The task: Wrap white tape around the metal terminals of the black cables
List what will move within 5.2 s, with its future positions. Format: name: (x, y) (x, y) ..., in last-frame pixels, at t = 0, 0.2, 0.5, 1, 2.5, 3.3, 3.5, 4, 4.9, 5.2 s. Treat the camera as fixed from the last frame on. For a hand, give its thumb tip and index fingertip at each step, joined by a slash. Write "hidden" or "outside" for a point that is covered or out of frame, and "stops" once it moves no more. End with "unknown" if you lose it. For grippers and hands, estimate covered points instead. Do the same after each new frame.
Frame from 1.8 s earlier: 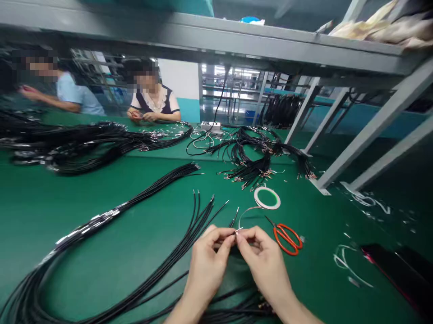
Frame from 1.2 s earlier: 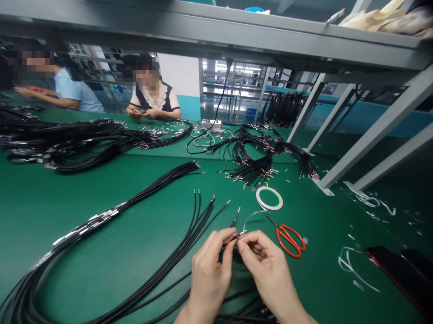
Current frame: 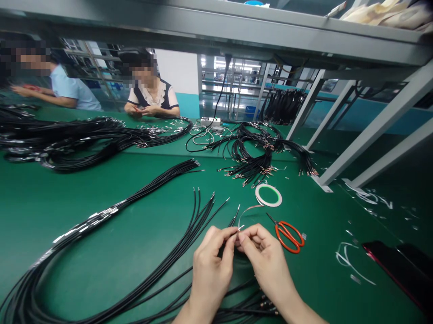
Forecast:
left hand: (234, 239)/(240, 231) (237, 235)/(237, 232) (238, 231)/(239, 232) (235, 228)/(236, 235) (242, 235)/(238, 237) (241, 234)/(238, 235) (241, 234)/(239, 234) (242, 235)/(241, 237) (240, 235)/(240, 241) (237, 233)/(238, 244)
right hand: (242, 235)/(241, 240) (240, 235)/(239, 242) (240, 235)/(239, 242) (238, 236)/(235, 243) (242, 234)/(241, 242) (243, 232)/(238, 230) (243, 232)/(238, 231) (243, 231)/(239, 235) (242, 231)/(236, 232) (241, 230)/(235, 233)

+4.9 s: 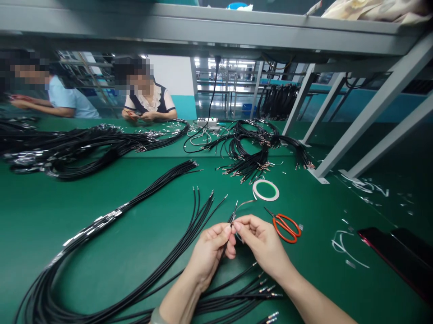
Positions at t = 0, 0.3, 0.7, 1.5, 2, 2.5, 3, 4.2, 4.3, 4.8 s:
white tape strip: (237, 209) (233, 211) (231, 215) (238, 216) (236, 217) (235, 216) (236, 214) (244, 217) (245, 213) (240, 216)
black cable with metal terminal: (230, 228) (228, 227) (230, 231) (231, 227) (228, 229) (228, 231) (232, 231) (243, 235) (240, 233) (239, 235)
left hand: (236, 228)/(236, 234) (233, 227)/(234, 237) (232, 229)/(235, 238) (237, 230)/(234, 230) (231, 232)/(236, 230) (234, 232)/(236, 231) (240, 231)/(229, 224) (245, 241)/(246, 243) (242, 237)/(237, 237) (241, 234)/(243, 238)
right hand: (237, 224)/(232, 226) (236, 224)/(231, 227) (233, 230)/(232, 232) (245, 213)/(244, 209) (240, 217)/(237, 228) (236, 223)/(236, 228) (239, 224)/(236, 225) (260, 203)/(248, 210) (252, 208)/(244, 222) (254, 209)/(243, 214)

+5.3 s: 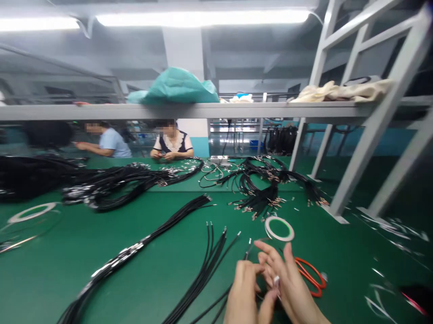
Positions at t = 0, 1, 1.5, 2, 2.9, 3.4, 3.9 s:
white tape strip: (276, 281) (251, 253) (248, 247) (248, 247) (249, 241) (254, 241) (252, 240)
black cable with metal terminal: (265, 293) (231, 263) (231, 265) (231, 268) (240, 262) (244, 260) (243, 259)
left hand: (267, 291)/(269, 275) (241, 261)/(245, 262) (246, 268)/(252, 270) (253, 269)/(247, 268) (251, 266)/(249, 266) (251, 264)/(250, 262) (253, 268)/(247, 260)
right hand: (287, 242)/(257, 242) (251, 263)/(249, 275) (252, 269)/(248, 272) unknown

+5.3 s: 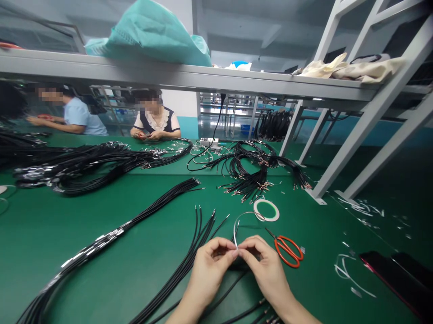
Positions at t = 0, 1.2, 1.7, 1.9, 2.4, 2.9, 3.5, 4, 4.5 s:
white tape strip: (235, 225) (241, 223) (275, 227) (257, 242) (258, 252) (253, 246) (251, 244) (242, 231) (243, 237)
black cable with metal terminal: (231, 253) (237, 259) (231, 322) (231, 322) (231, 322) (231, 322) (231, 322) hidden hidden
black cable with metal terminal: hidden hidden (219, 273) (219, 273) (219, 273) (219, 273) (200, 258) (220, 265) (226, 265)
small bunch of black cables: (177, 275) (177, 275) (163, 289) (144, 289) (128, 288) (122, 292) (133, 278) stops
left hand: (240, 252)/(236, 248) (235, 247)/(232, 231) (157, 296)/(159, 269) (136, 304)/(144, 276) (95, 311)/(107, 287) (50, 321)/(54, 317) (201, 256)/(202, 257) (229, 260)/(224, 271) (230, 261)/(228, 272)
right hand: (240, 249)/(239, 251) (244, 243)/(238, 244) (270, 234)/(268, 239) (234, 262)/(236, 271) (229, 275)/(229, 284) (218, 263)/(220, 274) (222, 263)/(221, 269) (236, 239)/(234, 244) (233, 249)/(229, 242)

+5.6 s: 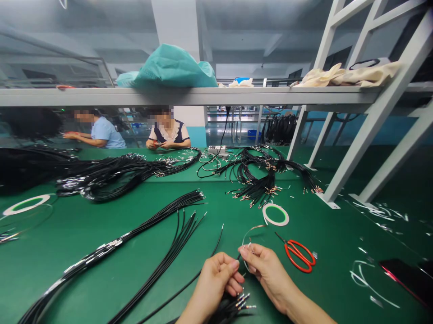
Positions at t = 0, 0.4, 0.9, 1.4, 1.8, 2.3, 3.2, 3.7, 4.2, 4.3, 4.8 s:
white tape strip: (246, 235) (247, 234) (252, 232) (253, 232) (255, 233) (256, 237) (256, 235) (255, 233) (256, 235) (255, 235) (252, 237)
black cable with metal terminal: (237, 258) (238, 257) (232, 251) (230, 250) (233, 251) (238, 254) (239, 253) (240, 252) (238, 254) stops
left hand: (242, 260)/(236, 268) (240, 259)/(237, 269) (238, 255)/(234, 254) (233, 253)/(232, 248) (234, 255)/(231, 246) (237, 259)/(235, 252) (238, 262)/(244, 257) (239, 261)/(245, 251) (240, 257)/(241, 254) (241, 256)/(240, 254) (239, 252)/(239, 256)
right hand: (242, 250)/(239, 253) (241, 251)/(238, 254) (246, 244)/(239, 245) (245, 248)/(240, 246) (243, 253)/(243, 258) (241, 254)/(245, 261) (242, 252)/(246, 260) (242, 251)/(246, 259) (240, 252)/(243, 260) (239, 252)/(243, 261) (239, 256)/(237, 255)

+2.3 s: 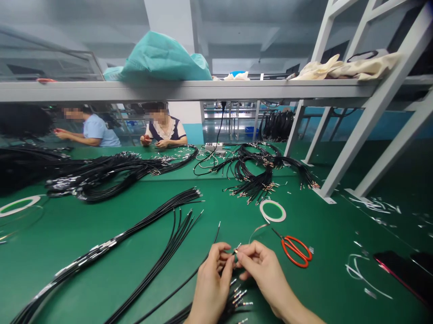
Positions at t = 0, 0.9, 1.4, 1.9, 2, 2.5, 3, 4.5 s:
left hand: (233, 258)/(232, 250) (235, 260)/(241, 254) (236, 260)/(242, 249) (236, 255)/(238, 252) (237, 254)/(237, 252) (235, 250)/(235, 254) (233, 256)/(235, 256) (232, 250)/(233, 248)
right hand: (237, 253)/(242, 259) (238, 250)/(243, 257) (238, 249)/(243, 257) (236, 250)/(240, 258) (235, 250)/(240, 258) (235, 255)/(233, 253) unknown

